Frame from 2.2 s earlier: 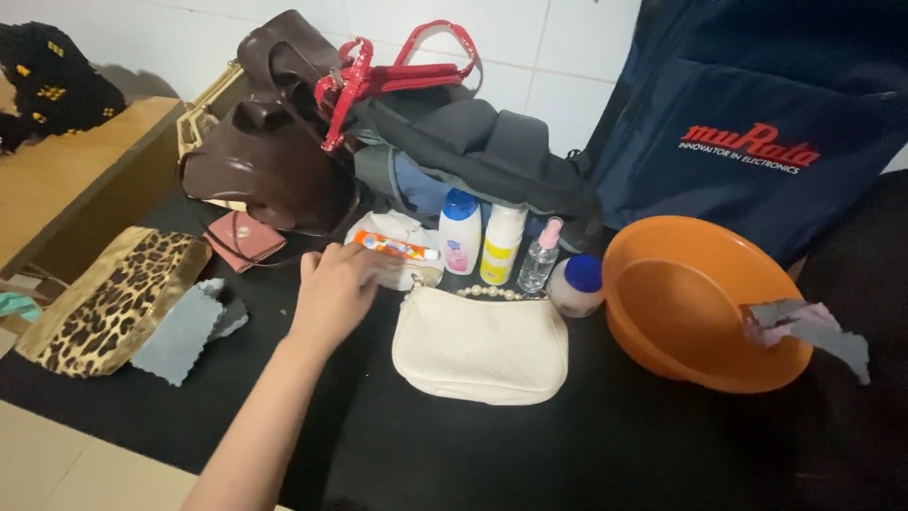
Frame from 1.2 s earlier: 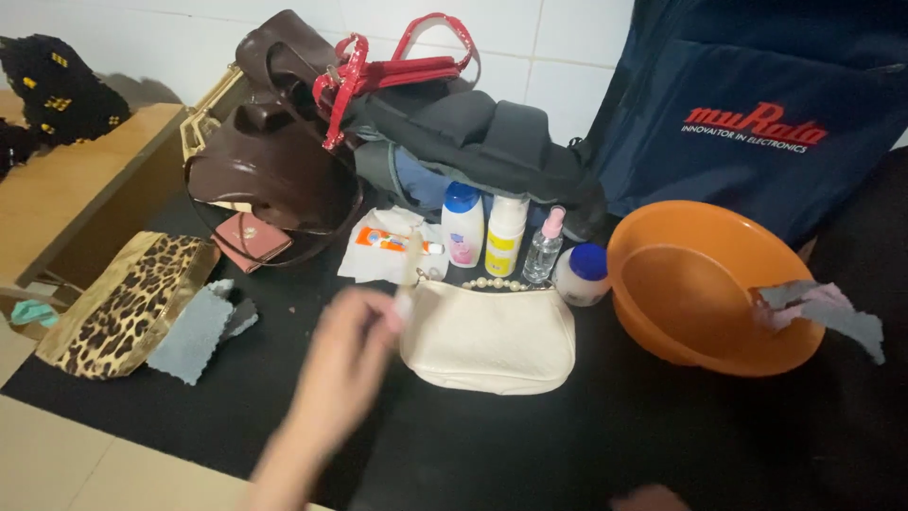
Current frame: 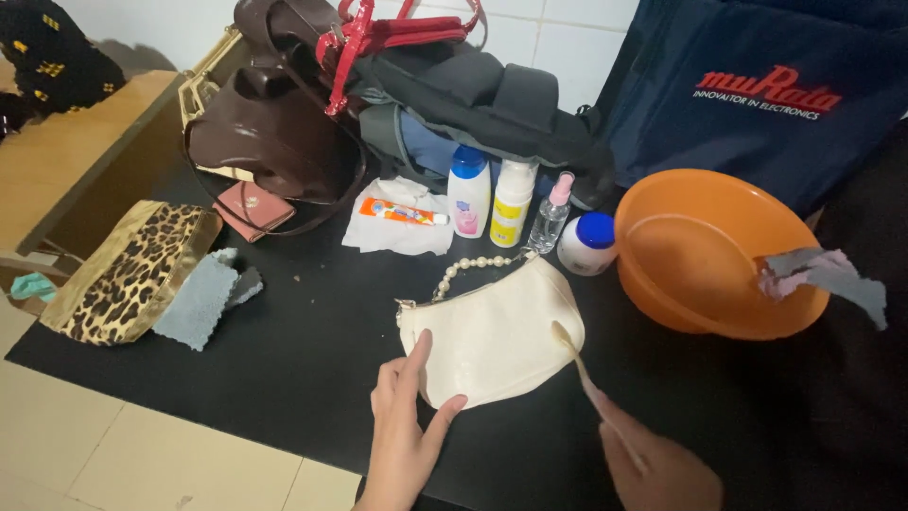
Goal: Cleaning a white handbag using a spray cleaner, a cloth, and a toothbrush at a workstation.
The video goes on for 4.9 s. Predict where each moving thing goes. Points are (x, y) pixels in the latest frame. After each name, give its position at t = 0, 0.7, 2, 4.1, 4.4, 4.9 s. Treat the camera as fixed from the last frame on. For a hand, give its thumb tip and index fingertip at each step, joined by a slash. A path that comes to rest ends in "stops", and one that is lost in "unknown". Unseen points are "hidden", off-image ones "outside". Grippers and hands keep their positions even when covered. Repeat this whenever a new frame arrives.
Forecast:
toothbrush: (594, 393) (561, 422) (632, 388) (669, 402) stops
white wipe: hidden hidden hidden (405, 307) (477, 429) (508, 449)
left hand: (460, 397)/(425, 335) (458, 396)/(424, 329) (425, 392)/(401, 332) (401, 271)/(410, 274) (482, 380)/(490, 364) (477, 410)/(498, 362)
right hand: (594, 432)/(576, 386) (579, 452)/(573, 420) (636, 417)/(639, 376) (634, 438)/(618, 425) (514, 440)/(498, 405) (515, 469)/(515, 426)

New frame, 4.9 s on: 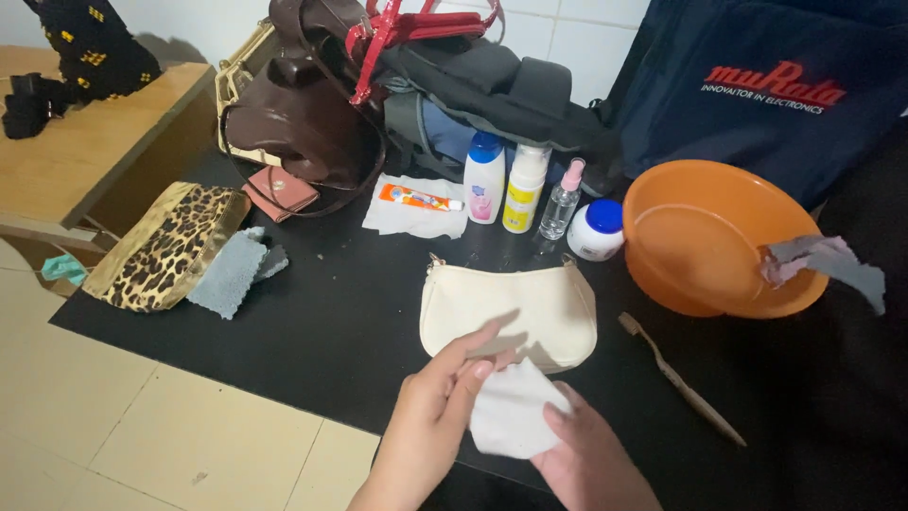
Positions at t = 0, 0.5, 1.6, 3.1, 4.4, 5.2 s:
white handbag with pearl handle: (508, 315) (508, 315) (515, 323) (504, 312) (496, 352) (502, 350)
white wipe: (516, 409) (546, 378) (547, 315) (574, 381) (526, 275) (525, 336)
left hand: (490, 361)/(510, 323) (493, 395)/(487, 335) (543, 359)/(490, 299) (454, 287)/(488, 254) (471, 421)/(489, 404) (465, 413)/(489, 397)
right hand: (522, 435)/(523, 396) (588, 376)/(570, 354) (544, 372)/(530, 329) (590, 386)/(589, 403) (512, 318)/(498, 287) (516, 376)/(504, 354)

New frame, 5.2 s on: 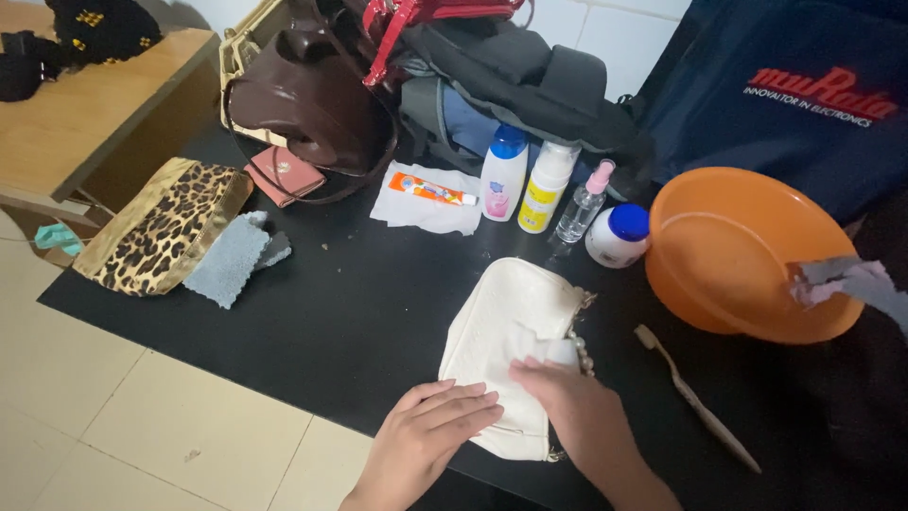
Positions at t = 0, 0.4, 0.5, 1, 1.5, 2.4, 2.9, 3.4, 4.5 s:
white wipe: (545, 352) (523, 411) (515, 432) (453, 296) (374, 180) (361, 190) stops
white wipe: hidden hidden hidden hidden hidden hidden (422, 184) (474, 283) (529, 411)
left hand: (475, 427)/(501, 412) (477, 427)/(493, 408) (480, 446)/(487, 377) (436, 274)/(412, 271) (389, 163)/(380, 159) (431, 211)/(441, 197) (426, 158)/(418, 161) (478, 222)/(464, 245) (516, 420)/(501, 403)
right hand: (528, 389)/(515, 362) (549, 442)/(513, 438) (553, 434)/(523, 423) (497, 323)/(493, 279) (492, 353)/(507, 395) (495, 353)/(505, 390) (493, 353)/(502, 387) (531, 329)/(497, 365) (577, 402)/(552, 356)

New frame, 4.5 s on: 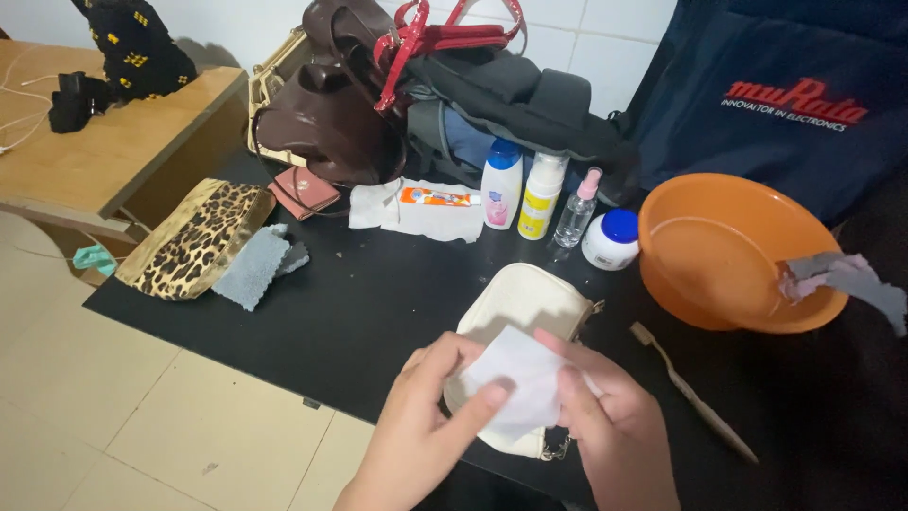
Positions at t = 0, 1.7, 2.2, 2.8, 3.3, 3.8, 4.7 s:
white wipe: (516, 380) (641, 266) (545, 340) (573, 394) (545, 297) (533, 359) (479, 302)
left hand: (501, 381)/(490, 372) (519, 392)/(462, 327) (525, 404)/(460, 333) (496, 372)/(457, 320) (525, 420)/(514, 376) (514, 414)/(496, 399) (485, 415)/(436, 349)
right hand: (560, 373)/(539, 336) (627, 320)/(628, 303) (524, 387)/(502, 351) (599, 392)/(587, 413) (531, 325)/(523, 289) (535, 396)/(499, 381) (471, 336)/(453, 302)

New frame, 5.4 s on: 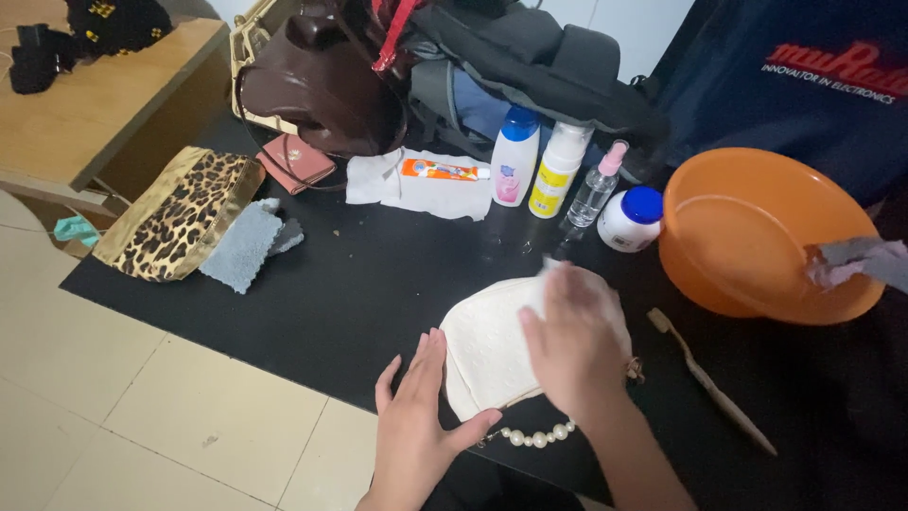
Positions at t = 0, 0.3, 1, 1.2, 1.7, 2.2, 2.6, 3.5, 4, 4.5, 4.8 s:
white wipe: (570, 288) (460, 339) (469, 309) (470, 365) (558, 287) (491, 371) (573, 292) (587, 288) (570, 284) (552, 340) (575, 337)
left hand: (498, 413)/(438, 332) (478, 399)/(440, 339) (483, 418)/(440, 338) (495, 412)/(439, 338) (495, 417)/(439, 333) (498, 415)/(432, 334) (495, 416)/(433, 334) (498, 415)/(444, 333) stops
right hand: (521, 315)/(549, 268) (447, 386)/(452, 331) (448, 370)/(448, 317) (473, 416)/(455, 366) (510, 328)/(531, 274) (491, 417)/(476, 373) (523, 334)/(542, 289) (536, 318)/(565, 275) (536, 328)/(543, 309) (493, 390)/(511, 353) (549, 408)/(538, 361)

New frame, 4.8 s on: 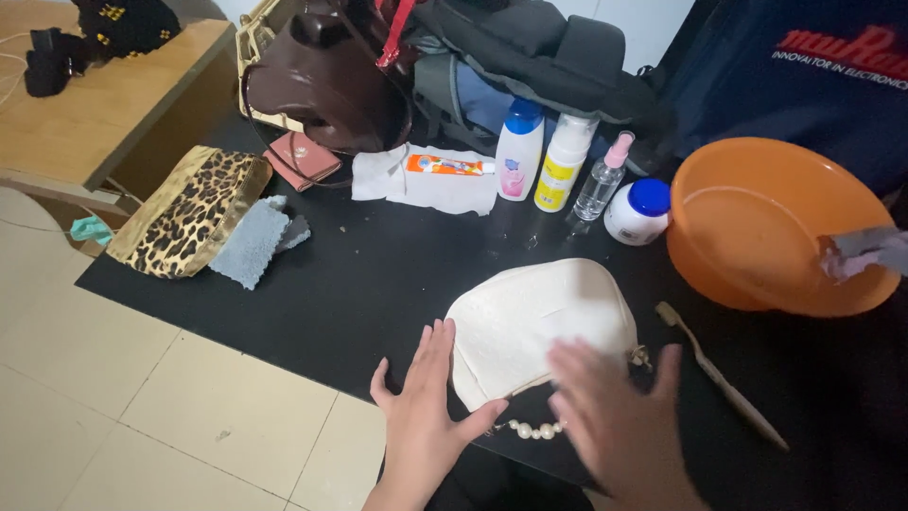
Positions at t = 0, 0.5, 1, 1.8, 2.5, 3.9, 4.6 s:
white handbag with pearl handle: (538, 326) (537, 327) (541, 326) (537, 328) (533, 337) (528, 381) (527, 379)
white wipe: (582, 329) (607, 323) (494, 366) (710, 296) (467, 270) (458, 303) (582, 267)
left hand: (505, 401)/(447, 324) (505, 402)/(447, 325) (496, 409)/(449, 328) (495, 410)/(444, 329) (468, 380)/(444, 300) (462, 342)/(467, 346) (463, 336)/(475, 318)
right hand: (557, 400)/(545, 354) (613, 365)/(594, 336) (503, 417)/(483, 386) (753, 313)/(756, 293) (507, 306)/(490, 252) (491, 332)/(456, 312) (614, 265)/(614, 227)

